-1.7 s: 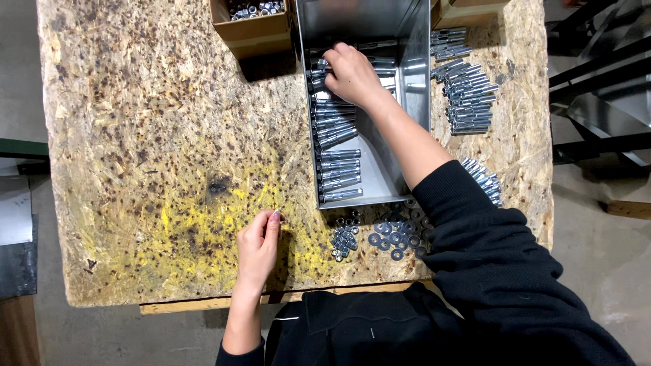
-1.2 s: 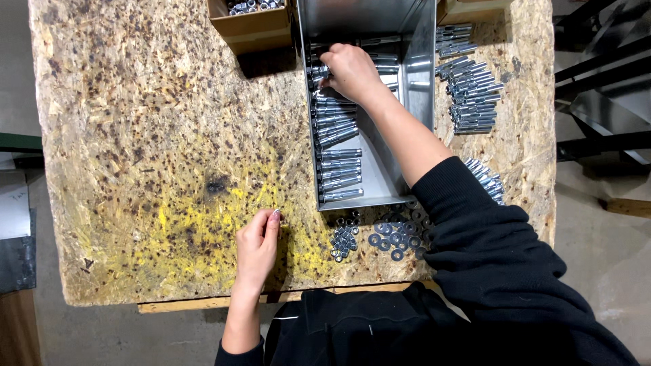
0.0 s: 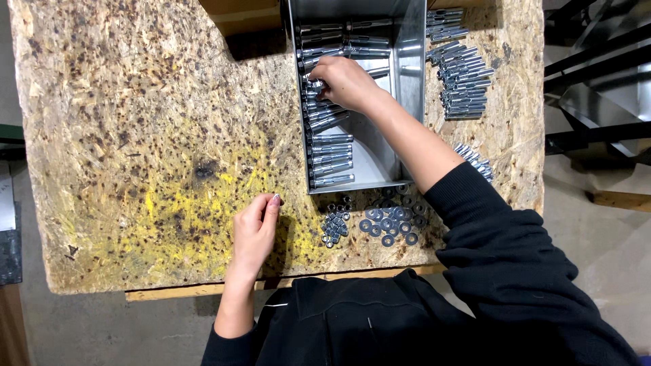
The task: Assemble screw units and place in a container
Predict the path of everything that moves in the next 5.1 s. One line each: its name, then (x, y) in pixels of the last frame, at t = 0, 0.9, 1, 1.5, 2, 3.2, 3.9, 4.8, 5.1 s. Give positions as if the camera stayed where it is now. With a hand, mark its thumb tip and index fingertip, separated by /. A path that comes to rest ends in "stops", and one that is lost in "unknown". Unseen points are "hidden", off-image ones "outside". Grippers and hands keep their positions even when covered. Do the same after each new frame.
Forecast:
assembled silver screw unit: hidden hidden hidden hidden hidden (321, 72) (316, 73) (355, 52) (357, 57)
right hand: (325, 94)/(312, 78) (331, 116)/(327, 111) (333, 135)/(330, 125) (334, 151)/(331, 140) (331, 123)/(327, 113) (319, 70)/(310, 63) (317, 78)/(307, 69) (371, 47)/(358, 47) (382, 56)/(370, 60)

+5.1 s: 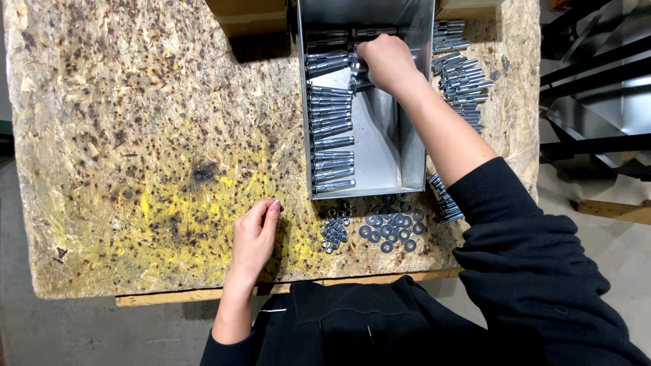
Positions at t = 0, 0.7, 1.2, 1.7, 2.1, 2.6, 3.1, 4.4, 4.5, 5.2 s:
left hand: (277, 208)/(282, 211) (279, 209)/(283, 210) (278, 208)/(282, 211) (276, 208)/(280, 213) (273, 209)/(276, 214) (274, 207)/(277, 212) (278, 211)/(282, 216) (330, 231)/(335, 231) (363, 238)/(365, 237) (473, 187)/(472, 178)
right hand: (385, 63)/(373, 66) (385, 68)/(374, 69) (341, 77)/(338, 82) (330, 87)/(332, 87) (335, 79)/(331, 75) (324, 96)/(328, 78) (387, 75)/(381, 74) (504, 200)/(503, 195) (501, 221)/(499, 217) (476, 209)/(478, 200)

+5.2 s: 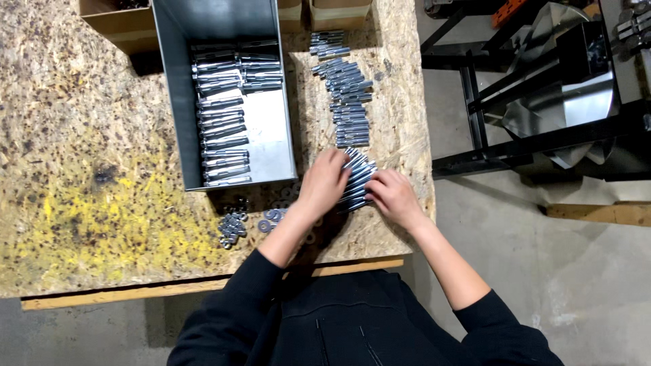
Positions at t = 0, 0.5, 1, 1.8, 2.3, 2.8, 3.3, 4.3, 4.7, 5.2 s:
silver threaded bolt: hidden hidden (359, 210) (367, 214) (364, 214) (361, 213) (345, 210) (352, 198) (333, 201) (295, 210)
silver metal sleeve: hidden hidden hidden (337, 202) (332, 217) (327, 218) (327, 215) (349, 198) (329, 201) (293, 210)
flat metal washer: hidden hidden hidden hidden hidden hidden hidden (317, 204) (308, 204) (271, 213)
left hand: (350, 171)/(348, 162) (347, 155)/(342, 143) (347, 155)/(338, 145) (327, 212)/(328, 205) (322, 223)/(324, 214) (317, 224)/(319, 215) (331, 223)/(325, 207) (322, 221)/(317, 221) (309, 208)/(301, 210) (275, 219)/(269, 217)
right hand: (363, 194)/(367, 186) (368, 199)/(372, 193) (372, 216)/(373, 210) (381, 220)/(384, 217) (379, 218)/(380, 213) (370, 217)/(372, 211) (352, 209)/(342, 206) (366, 195)/(356, 193) (348, 198)/(339, 195) (311, 207)/(301, 203)

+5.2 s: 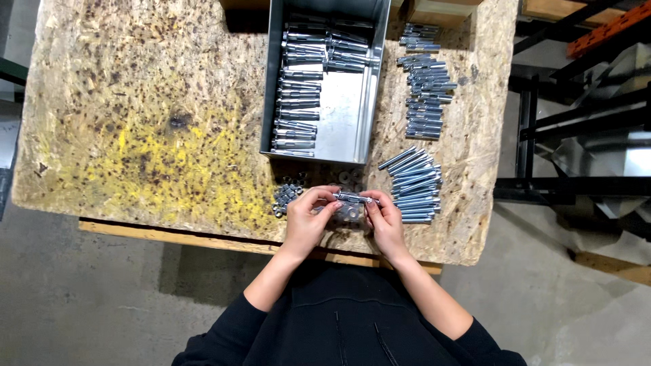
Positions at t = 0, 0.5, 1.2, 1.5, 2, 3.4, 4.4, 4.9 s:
silver threaded bolt: (354, 198) (337, 202) (338, 197) (323, 196) (290, 192) (288, 197) (301, 192) (300, 194)
silver metal sleeve: (352, 198) (335, 202) (337, 197) (322, 196) (288, 192) (284, 195) (299, 192) (299, 194)
flat metal washer: (338, 196) (325, 199) (328, 193) (314, 194) (278, 192) (273, 193) (290, 189) (290, 192)
small hex nut: hidden hidden (273, 193) (280, 197) (273, 190) (273, 192) (285, 187) (282, 190)
left hand: (341, 203)/(335, 200) (281, 188)/(279, 180) (274, 199)/(271, 191) (282, 202)/(277, 194) (271, 184)/(275, 185) (271, 182)/(275, 198) (269, 184)/(274, 171) (278, 192)/(283, 188)
right hand: (371, 200)/(361, 193) (356, 206)/(349, 198) (355, 202)/(350, 194) (341, 200)/(333, 192) (311, 196)/(304, 189) (308, 200)/(300, 193) (319, 197)/(313, 189) (319, 198)/(310, 190)

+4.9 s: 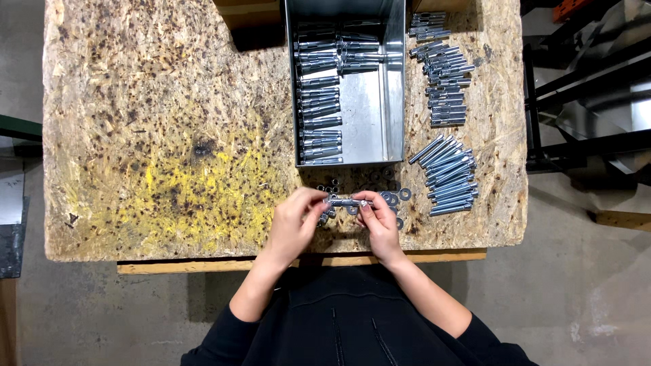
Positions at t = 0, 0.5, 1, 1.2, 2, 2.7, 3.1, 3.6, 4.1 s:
silver threaded bolt: (348, 202) (347, 199) (346, 198) (344, 193) (345, 87) hidden hidden (368, 79) (368, 79)
silver metal sleeve: (347, 202) (346, 199) (344, 198) (343, 193) hidden hidden hidden (370, 79) (370, 79)
left hand: (326, 203)/(328, 199) (320, 193)/(323, 190) (323, 199)/(325, 197) (322, 196)/(324, 192) (276, 125)/(277, 112) (260, 159)/(268, 156) (268, 180)/(273, 177) (338, 198)/(343, 197) (450, 181)/(448, 173)
right hand: (364, 203)/(354, 196) (366, 201)/(356, 194) (363, 200)/(354, 195) (360, 191)/(349, 189) (347, 92)/(356, 91) (362, 73)/(361, 78) (375, 71)/(370, 80) (482, 159)/(482, 155) (458, 215)/(460, 210)

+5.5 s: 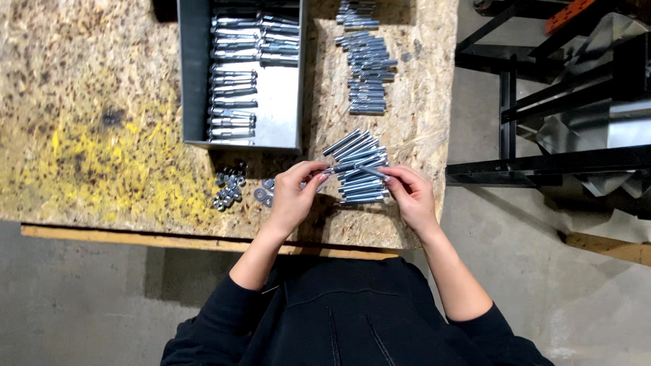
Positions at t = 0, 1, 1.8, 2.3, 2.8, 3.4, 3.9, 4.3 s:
silver threaded bolt: (373, 172) (360, 183) (315, 185) (303, 190) (303, 185) (308, 190) (309, 193) (313, 194)
silver metal sleeve: (341, 169) (356, 182) (312, 184) (301, 190) (302, 185) (306, 191) (308, 193) (311, 195)
flat metal washer: hidden hidden (294, 183) (289, 189) (290, 185) (294, 192) (296, 195) (298, 197)
small hex nut: hidden hidden hidden hidden (269, 184) (287, 192) (291, 196) (293, 197)
left hand: (327, 175)/(329, 167) (320, 196)/(311, 181) (295, 195)/(293, 185) (252, 177)/(237, 170) (276, 188)/(270, 183) (291, 198)/(284, 187) (295, 204)/(286, 192) (300, 202)/(294, 196)
right hand: (387, 175)/(379, 167) (373, 183)/(364, 176) (326, 184)/(316, 178) (317, 189)/(307, 183) (315, 185)/(305, 178) (322, 188)/(312, 184) (324, 189)/(315, 186) (327, 191)/(316, 185)

